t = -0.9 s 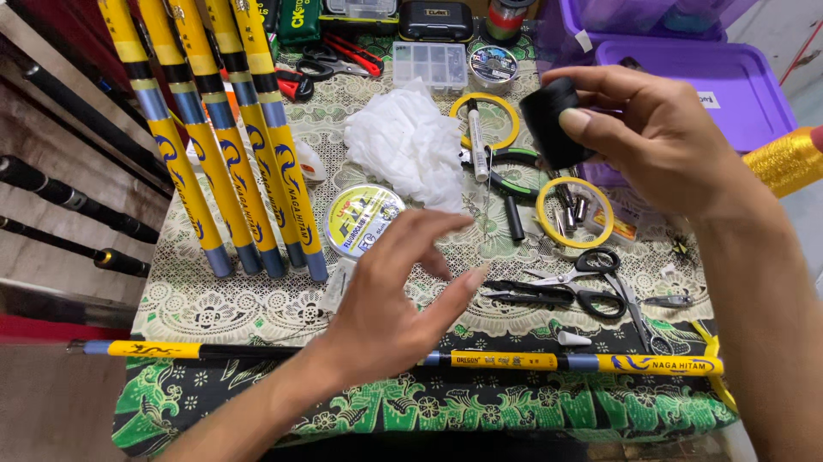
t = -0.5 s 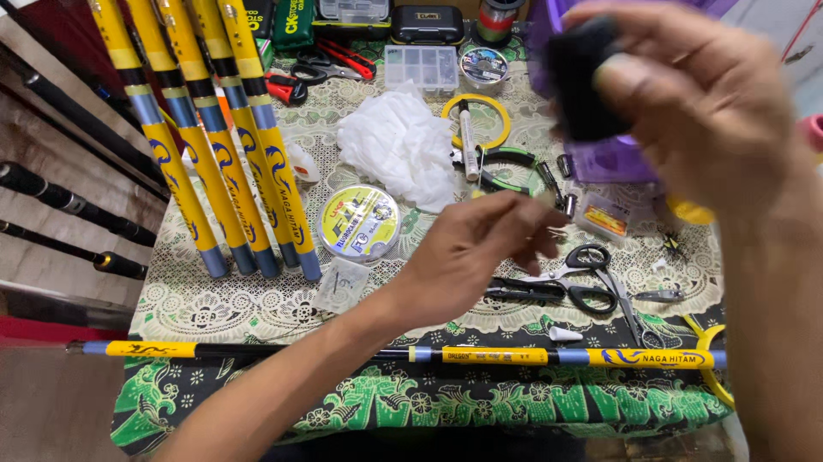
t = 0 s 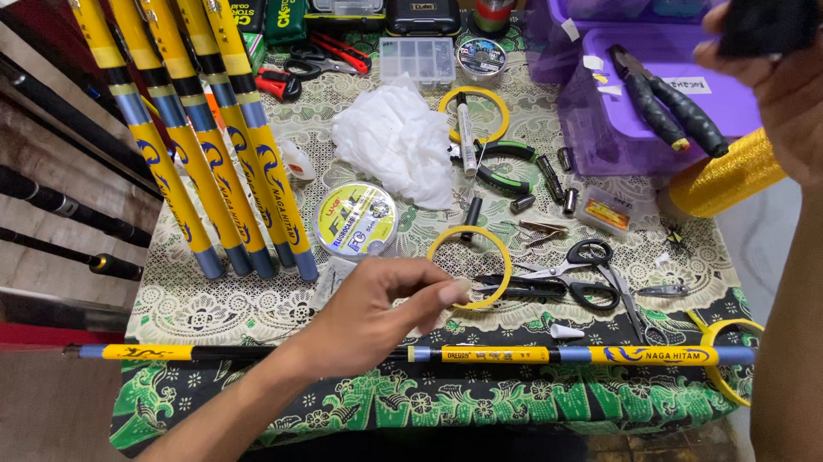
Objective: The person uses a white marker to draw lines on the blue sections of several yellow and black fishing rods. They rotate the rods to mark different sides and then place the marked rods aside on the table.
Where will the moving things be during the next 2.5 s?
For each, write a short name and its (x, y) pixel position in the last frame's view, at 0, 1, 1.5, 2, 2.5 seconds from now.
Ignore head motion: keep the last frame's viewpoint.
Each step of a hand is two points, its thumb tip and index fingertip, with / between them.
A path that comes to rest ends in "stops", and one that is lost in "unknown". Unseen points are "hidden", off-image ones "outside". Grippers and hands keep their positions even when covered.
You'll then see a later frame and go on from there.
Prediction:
black thread spool: (765, 26) (512, 157) (521, 146) (514, 161) (515, 165)
left hand: (456, 288)/(459, 315) (422, 433)/(389, 458) (430, 446)/outside (444, 443)/outside (459, 450)/outside
right hand: (792, 4)/(709, 28) (517, 167)/(501, 136) (526, 156)/(511, 126) (521, 166)/(508, 138) (517, 156)/(511, 146)

